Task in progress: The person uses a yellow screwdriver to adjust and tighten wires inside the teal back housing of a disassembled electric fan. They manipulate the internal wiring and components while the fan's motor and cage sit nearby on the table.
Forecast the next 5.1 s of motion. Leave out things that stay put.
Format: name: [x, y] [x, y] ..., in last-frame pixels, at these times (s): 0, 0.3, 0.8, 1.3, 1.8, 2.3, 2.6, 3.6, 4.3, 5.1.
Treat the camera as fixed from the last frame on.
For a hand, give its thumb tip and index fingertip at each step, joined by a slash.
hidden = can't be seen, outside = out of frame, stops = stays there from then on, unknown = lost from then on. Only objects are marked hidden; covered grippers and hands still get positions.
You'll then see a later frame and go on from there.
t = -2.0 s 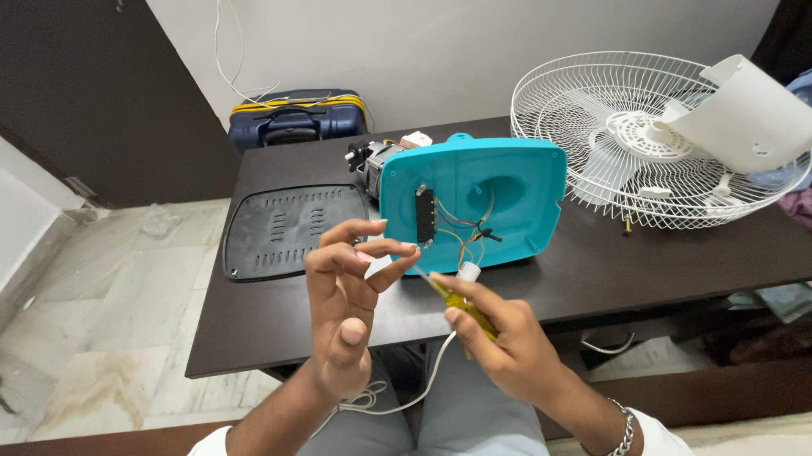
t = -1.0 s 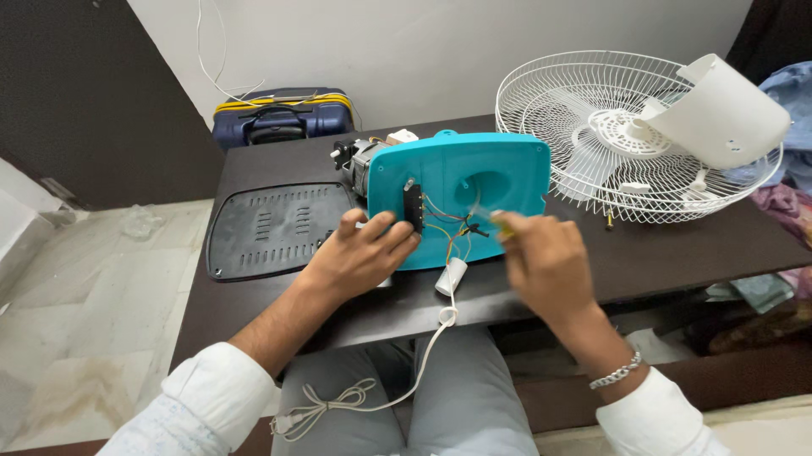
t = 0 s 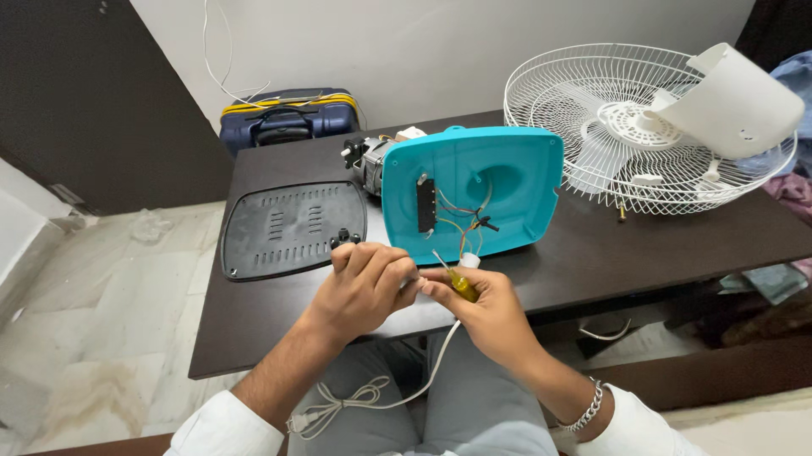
yellow screwdriver: [458, 280] [454, 281] [464, 279] [448, 263] [439, 250] stops
left hand: [417, 273]/[406, 266] [415, 287]/[409, 275] [410, 245]/[394, 210] [413, 234]/[410, 225] [412, 234]/[410, 226] [413, 235]/[411, 227] [412, 235]/[411, 227] [410, 238]/[411, 227] [410, 239]/[413, 227] [412, 250]/[414, 224]
right hand: [427, 285]/[416, 276] [422, 290]/[411, 282] [462, 281]/[457, 262] [448, 267]/[445, 253] [436, 253]/[432, 239] [441, 251]/[441, 238] [440, 252]/[441, 238] [442, 247]/[441, 235] [438, 246]/[437, 235] [432, 247]/[451, 243]

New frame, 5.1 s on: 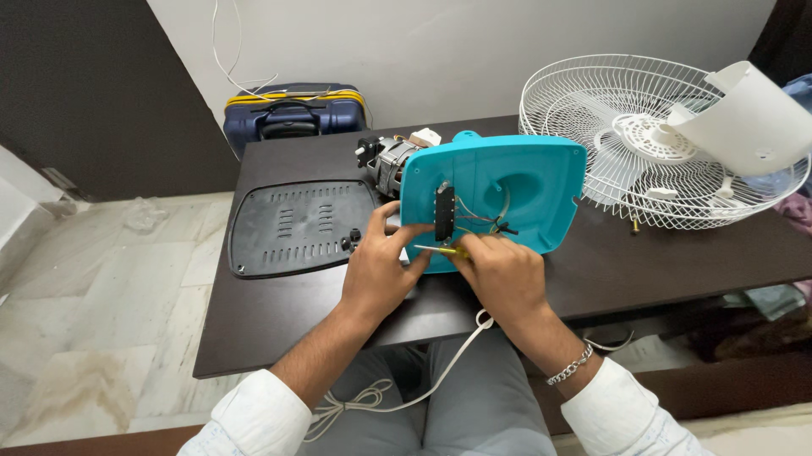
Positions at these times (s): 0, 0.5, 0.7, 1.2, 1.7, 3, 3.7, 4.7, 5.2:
yellow screwdriver: [458, 252] [462, 259] [459, 261] [454, 258] [457, 257] [484, 273] [470, 274] stops
left hand: [426, 256]/[430, 230] [426, 254]/[429, 229] [428, 252]/[430, 230] [426, 252]/[430, 230] [428, 253]/[431, 230] [438, 260]/[428, 235] [439, 257]/[440, 242] stops
right hand: [447, 254]/[467, 251] [455, 261]/[457, 242] [452, 263]/[452, 247] [448, 259]/[451, 246] [451, 261]/[453, 245] [483, 287]/[481, 252] [473, 290]/[461, 262] stops

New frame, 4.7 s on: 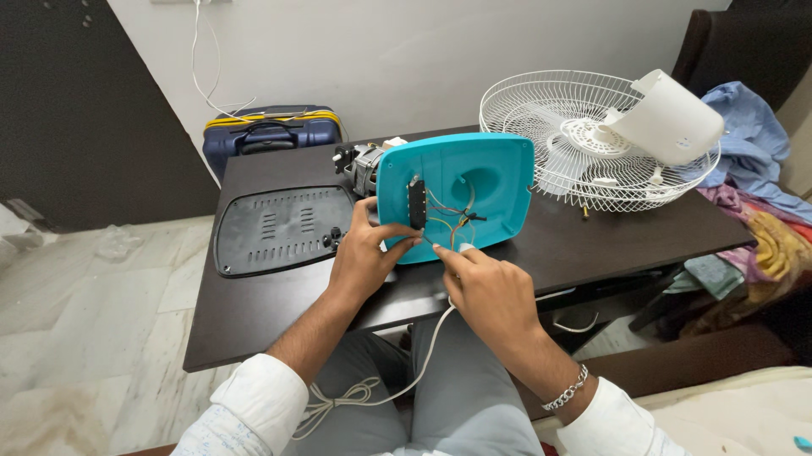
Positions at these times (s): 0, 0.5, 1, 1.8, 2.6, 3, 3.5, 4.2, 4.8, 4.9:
yellow screwdriver: [444, 255] [442, 254] [436, 254] [448, 267] [431, 265] [431, 266] [434, 265] [436, 264] [426, 261] [423, 259]
left hand: [418, 244]/[415, 233] [418, 243]/[416, 233] [420, 250]/[414, 225] [411, 242]/[409, 229] [413, 244]/[403, 222] [412, 247]/[405, 222] [411, 247]/[405, 222] [413, 245]/[410, 236] stops
right hand: [448, 272]/[438, 248] [446, 270]/[435, 249] [433, 260]/[451, 259] [445, 272]/[448, 261] [427, 270]/[428, 261] [421, 267]/[438, 269] [424, 264]/[438, 261] [414, 268]/[435, 257] [433, 287]/[418, 261] [438, 286]/[416, 262]

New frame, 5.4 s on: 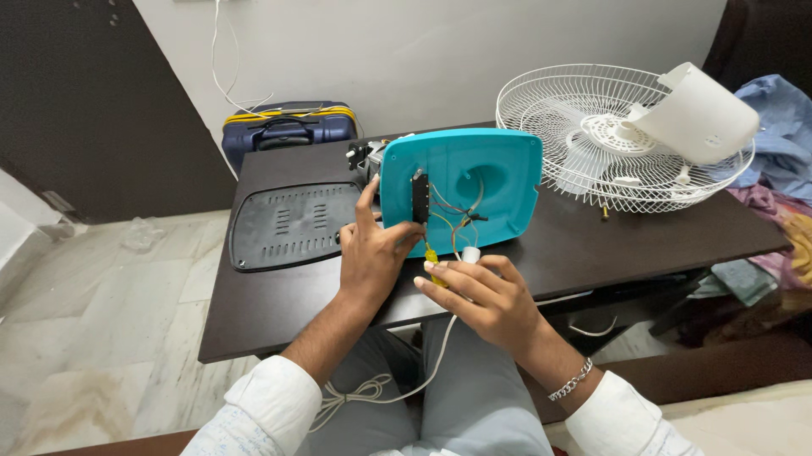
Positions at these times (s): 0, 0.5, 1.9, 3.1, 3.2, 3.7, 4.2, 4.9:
right hand: [440, 291]/[418, 280] [440, 297]/[423, 291] [443, 301]/[427, 291] [430, 309]/[415, 302] [431, 310]/[412, 305] [440, 305]/[427, 301] [446, 305]/[434, 299] [438, 296]/[421, 285]

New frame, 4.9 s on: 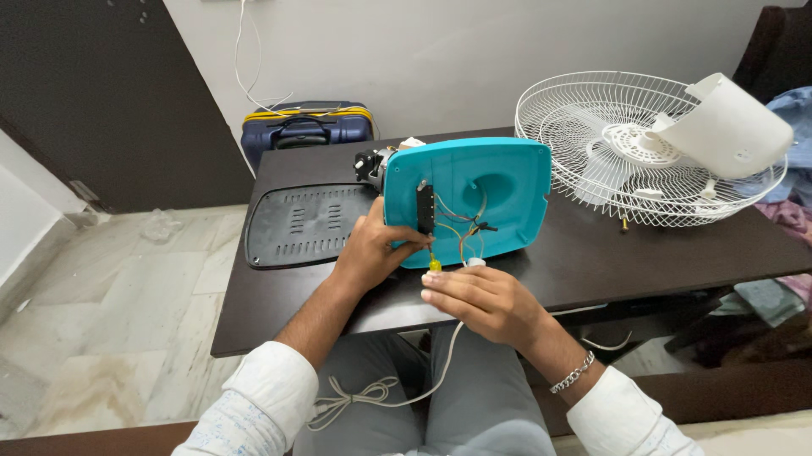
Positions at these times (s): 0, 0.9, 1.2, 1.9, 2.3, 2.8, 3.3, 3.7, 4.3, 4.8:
yellow screwdriver: [436, 269] [444, 266] [437, 287] [450, 280] [455, 276] [446, 273] [444, 270] [445, 265] [441, 268] [441, 260]
right hand: [442, 300]/[425, 289] [443, 292]/[439, 292] [440, 318]/[445, 299] [452, 304]/[474, 298] [452, 297]/[486, 298] [448, 303]/[442, 290] [443, 295]/[428, 283] [456, 288]/[440, 276] [454, 293]/[426, 290] [457, 287]/[436, 276]

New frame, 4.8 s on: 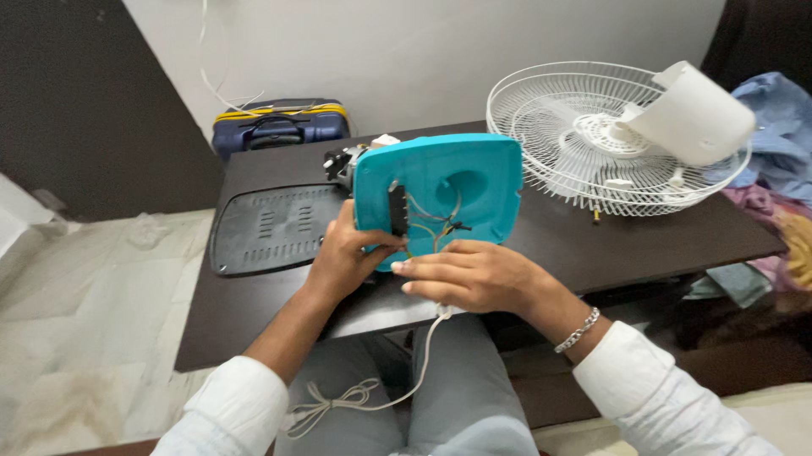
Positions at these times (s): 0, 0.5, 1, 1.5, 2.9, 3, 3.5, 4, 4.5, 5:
right hand: [429, 290]/[406, 280] [422, 290]/[395, 287] [431, 300]/[411, 295] [434, 293]/[431, 285] [431, 302]/[417, 303] [433, 295]/[420, 293] [422, 309]/[403, 311] [422, 292]/[412, 304] [428, 309]/[417, 313] [417, 295]/[420, 299]

